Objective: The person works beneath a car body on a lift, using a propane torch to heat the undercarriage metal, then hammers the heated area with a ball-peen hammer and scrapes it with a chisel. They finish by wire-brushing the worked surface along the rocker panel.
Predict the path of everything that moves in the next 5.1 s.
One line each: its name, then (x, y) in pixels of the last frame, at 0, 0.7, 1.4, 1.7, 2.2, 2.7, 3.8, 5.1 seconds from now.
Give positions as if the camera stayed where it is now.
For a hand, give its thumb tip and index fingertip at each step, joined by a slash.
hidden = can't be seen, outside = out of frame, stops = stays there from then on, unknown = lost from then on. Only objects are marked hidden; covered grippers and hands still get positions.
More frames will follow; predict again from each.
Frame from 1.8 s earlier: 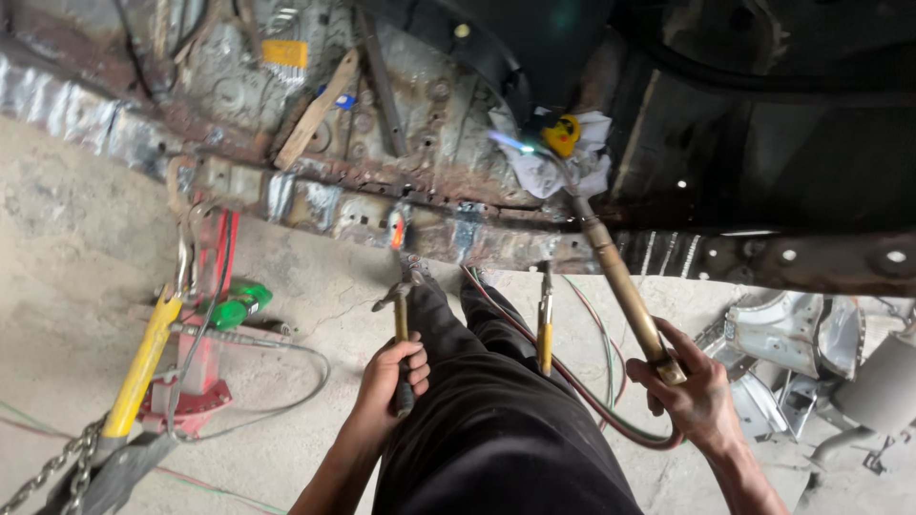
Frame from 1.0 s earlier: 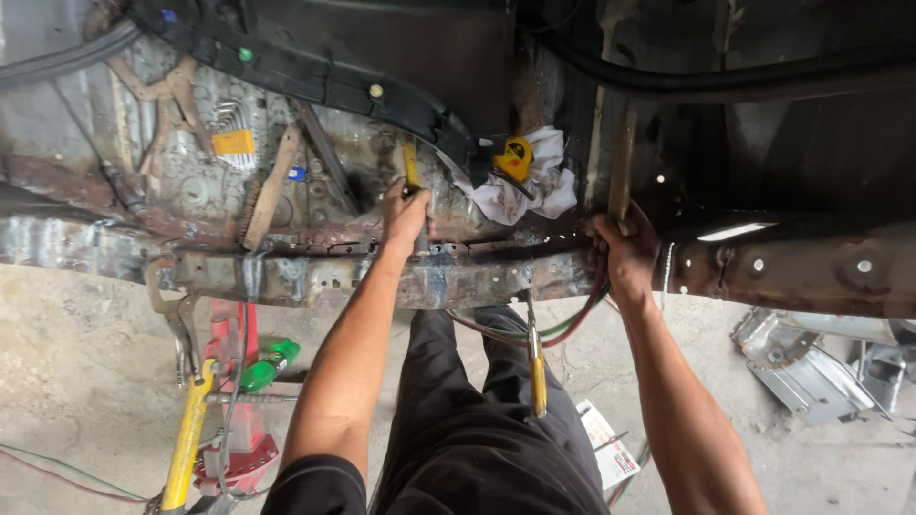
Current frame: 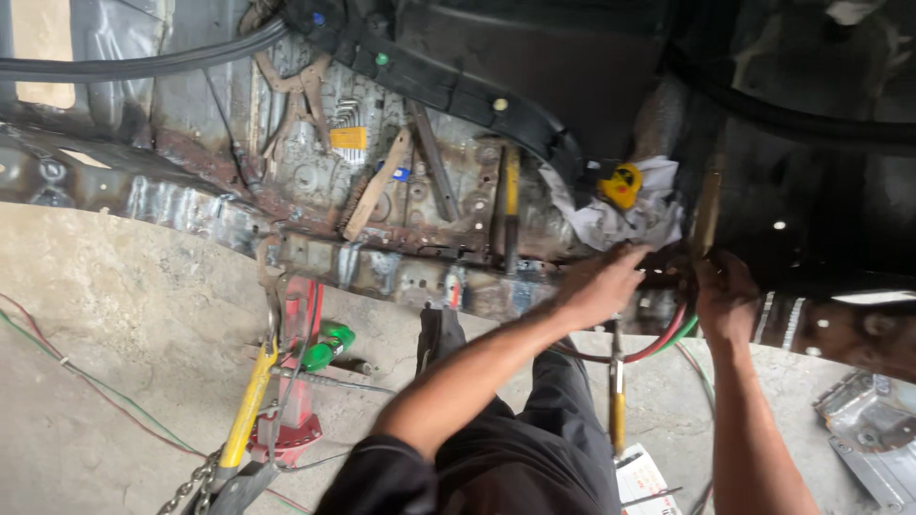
wooden-handled wire brush: (378, 183) (343, 199) (349, 333) (439, 326) (435, 296) (432, 303) (430, 310) (441, 313)
steel ball-peen hammer: (432, 160) (452, 145) (436, 409) (453, 445) (417, 371) (410, 396) (396, 376) (422, 436)
left hand: (644, 272)/(651, 243) (351, 203)/(341, 176) (313, 360)/(322, 352) (425, 352)/(419, 350) (421, 318)/(412, 316) (413, 335)/(409, 322) (415, 337)/(410, 330) (445, 322)/(434, 328)
right hand: (708, 262)/(706, 260) (472, 179)/(490, 160) (426, 444)/(444, 417) (450, 418)/(452, 410) (437, 350)/(426, 332) (425, 369)/(419, 351) (430, 340)/(414, 327) (452, 416)/(441, 406)

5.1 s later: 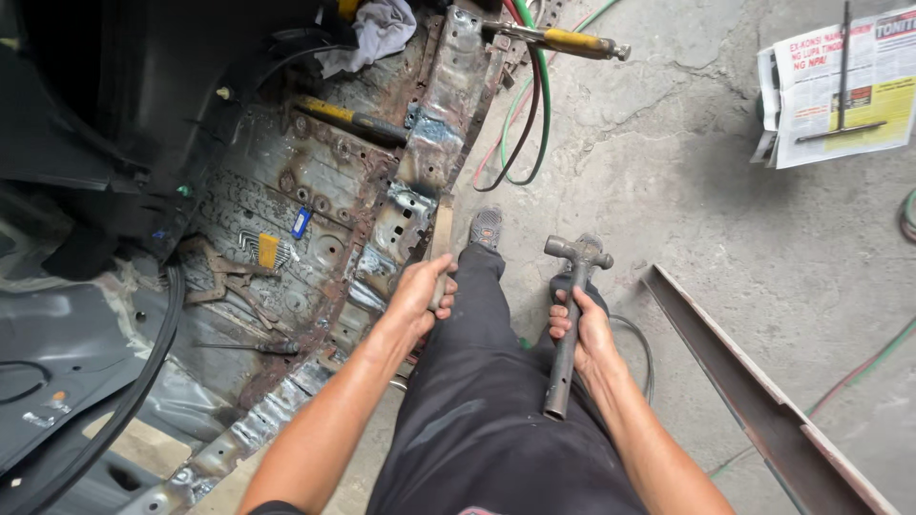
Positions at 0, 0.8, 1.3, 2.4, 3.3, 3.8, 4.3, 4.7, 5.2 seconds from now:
wooden-handled wire brush: (439, 257) (445, 255) (449, 251) (510, 303) (483, 242) (487, 229) (482, 230) (488, 231) (492, 232)
steel ball-peen hammer: (570, 326) (540, 336) (511, 332) (592, 298) (601, 328) (580, 340) (574, 356) (588, 358) (632, 393)
left hand: (448, 257)/(454, 270) (455, 261)/(455, 274) (457, 260)/(456, 272) (475, 347)/(479, 308) (478, 235)/(477, 215) (478, 232)/(472, 203) (452, 223)/(464, 201) (468, 224)/(475, 202) (470, 223)/(473, 202)
right hand: (579, 288)/(564, 295) (545, 296)/(533, 301) (518, 285)/(513, 295) (574, 272)/(574, 271) (590, 318)/(589, 305) (575, 324)/(561, 326) (560, 324)/(549, 323) (578, 330)/(569, 333) (628, 351)/(627, 358)

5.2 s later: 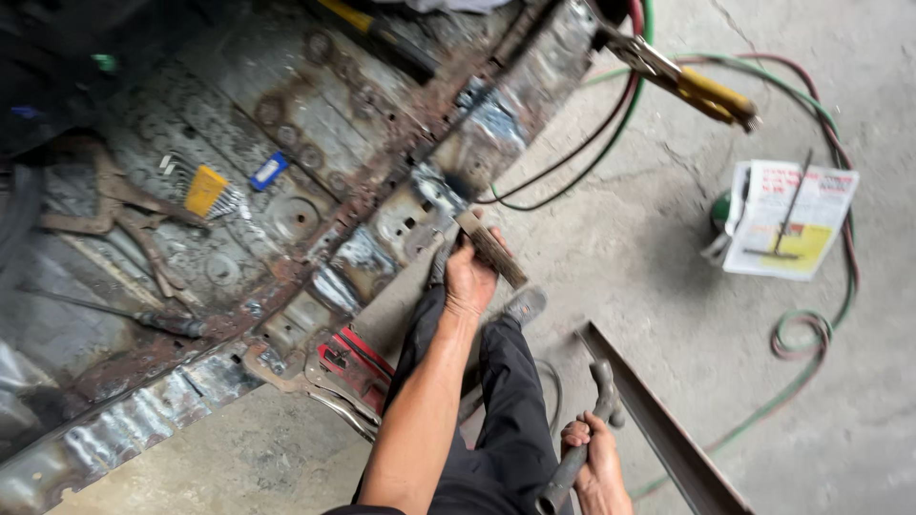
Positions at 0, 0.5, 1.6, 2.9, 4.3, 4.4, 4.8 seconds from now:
wooden-handled wire brush: (490, 248) (497, 254) (481, 250) (500, 242) (530, 303) (519, 303) (265, 123)
steel ball-peen hammer: (578, 446) (576, 418) (577, 423) (553, 383) (639, 370) (636, 356) (570, 267)
left hand: (470, 230)/(479, 208) (491, 238)/(508, 230) (465, 241)/(471, 219) (491, 232)/(497, 211) (525, 307)/(540, 294) (513, 322)/(524, 300) (293, 153)/(250, 113)
right hand: (583, 402)/(580, 409) (571, 399)/(562, 399) (569, 394)/(556, 393) (548, 386)/(541, 385) (634, 366)/(631, 355) (629, 352)/(630, 338) (593, 275)/(597, 232)

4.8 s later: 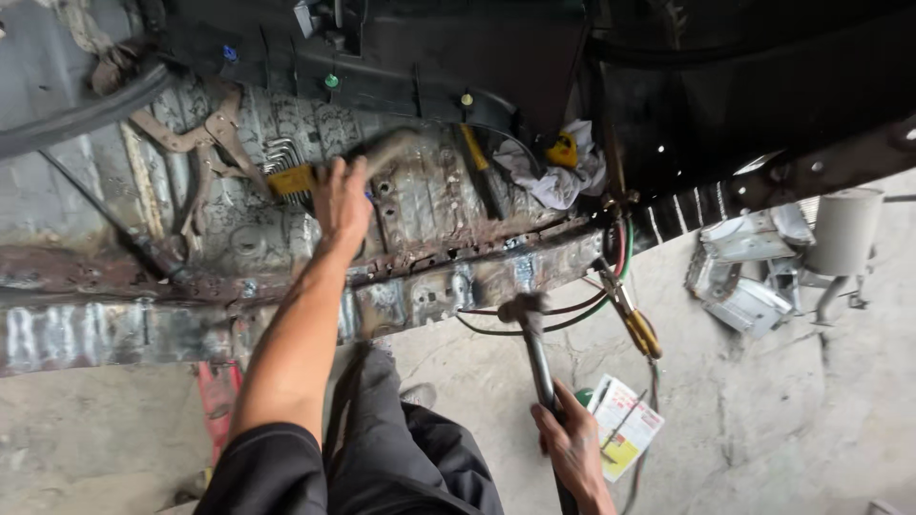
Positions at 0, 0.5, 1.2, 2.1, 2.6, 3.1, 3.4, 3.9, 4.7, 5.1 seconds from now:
yellow-handled hammer with black grip: (481, 164) (481, 164) (474, 165) (497, 122) (499, 136) (501, 133) (505, 136) (505, 134) (530, 259) (514, 280)
wooden-handled wire brush: (365, 164) (350, 172) (305, 164) (304, 182) stops
steel ball-peen hammer: (545, 393) (484, 199) (457, 200) stops
left hand: (364, 193)/(361, 152) (340, 206)/(334, 176) (323, 203)/(305, 180) (499, 251)/(484, 219) (419, 76)/(406, 56) (422, 91)/(411, 80) (422, 79)/(413, 75) (403, 123)/(398, 126) (436, 314)/(447, 296) (447, 309)/(446, 289)
right hand: (537, 406)/(546, 378) (488, 224)/(488, 192) (475, 174)/(480, 155) (520, 134)/(510, 124) (521, 147)/(509, 132) (521, 142)/(507, 132) (523, 147)/(511, 129) (528, 149)/(517, 140) (559, 275)/(548, 266) (535, 293)/(514, 274)

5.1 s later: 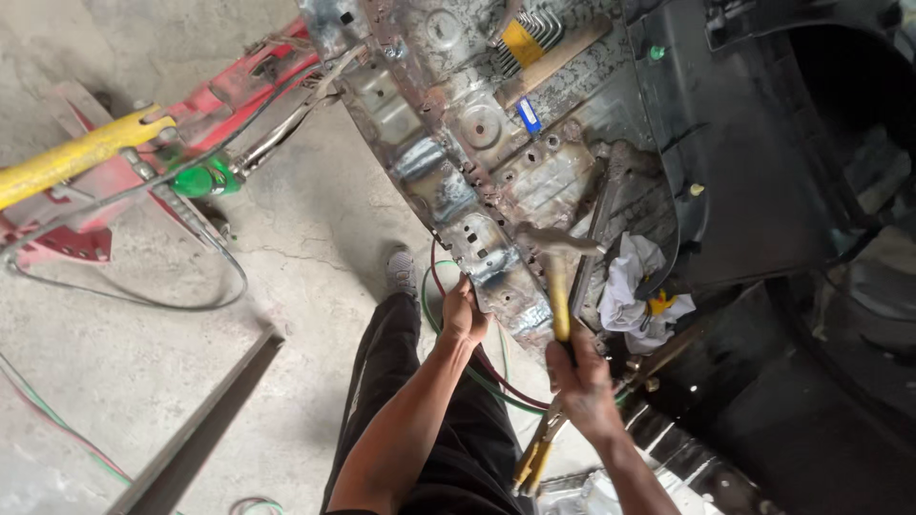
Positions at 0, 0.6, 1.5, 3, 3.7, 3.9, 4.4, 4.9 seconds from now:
yellow-handled hammer with black grip: (561, 318) (514, 264) (524, 255) (506, 235) (498, 230) (506, 259) (510, 234) (508, 254)
small steel dolly block: (471, 290) (464, 297) (466, 299) (463, 293) (462, 290) (467, 301) (467, 296) (427, 250)
left hand: (464, 271)/(480, 261) (453, 278)/(474, 265) (454, 286)/(470, 274) (461, 285)/(472, 268) (460, 284)/(468, 274) (460, 294)/(468, 284) (454, 289)/(462, 279) (413, 241)/(421, 231)
right hand: (550, 344)/(553, 316) (523, 281)/(523, 249) (527, 266)/(529, 234) (528, 265)/(513, 226) (520, 241)/(531, 266) (521, 272)/(508, 241) (525, 270)/(514, 233) (520, 264)/(508, 235)

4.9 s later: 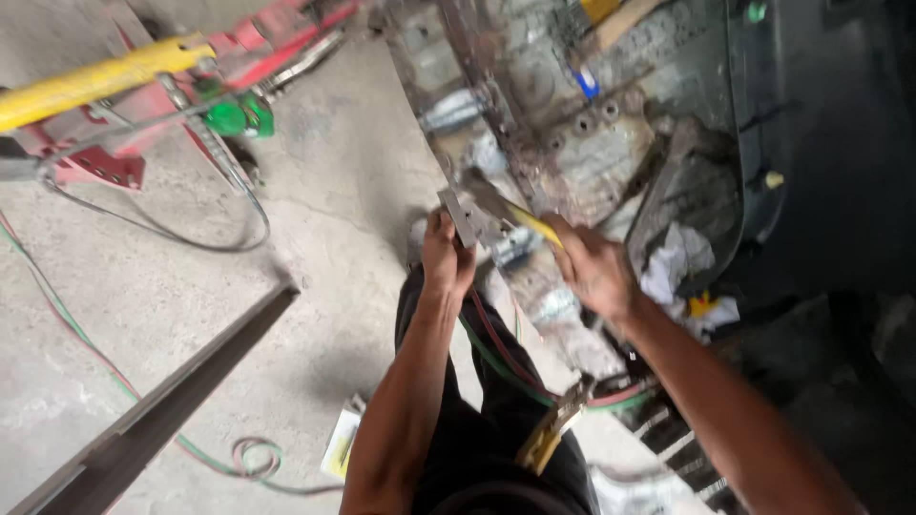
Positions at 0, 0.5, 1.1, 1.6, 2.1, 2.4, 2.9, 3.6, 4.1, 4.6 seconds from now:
yellow-handled hammer with black grip: (544, 230) (537, 225) (597, 305) (564, 295) (616, 296) (594, 302) (596, 325) (594, 351) (646, 352) (579, 317)
small steel dolly block: (457, 217) (459, 223) (491, 273) (486, 262) (494, 288) (503, 291) (504, 309) (519, 327) (532, 343) (524, 333)
left hand: (443, 205)/(453, 196) (445, 214)/(453, 214) (478, 264)/(484, 254) (482, 264)/(478, 250) (480, 283)/(487, 272) (488, 281)/(497, 272) (490, 294)/(496, 284) (511, 307)/(522, 300) (524, 322)/(539, 319) (514, 317)/(527, 306)
right hand: (555, 243)/(547, 209) (557, 252)/(567, 253) (660, 304)/(598, 278) (633, 330)/(569, 285) (637, 331)/(644, 341) (596, 355)/(598, 320) (611, 351)/(606, 310) (622, 376)/(620, 353) (648, 384)/(658, 356) (590, 346)/(592, 307)

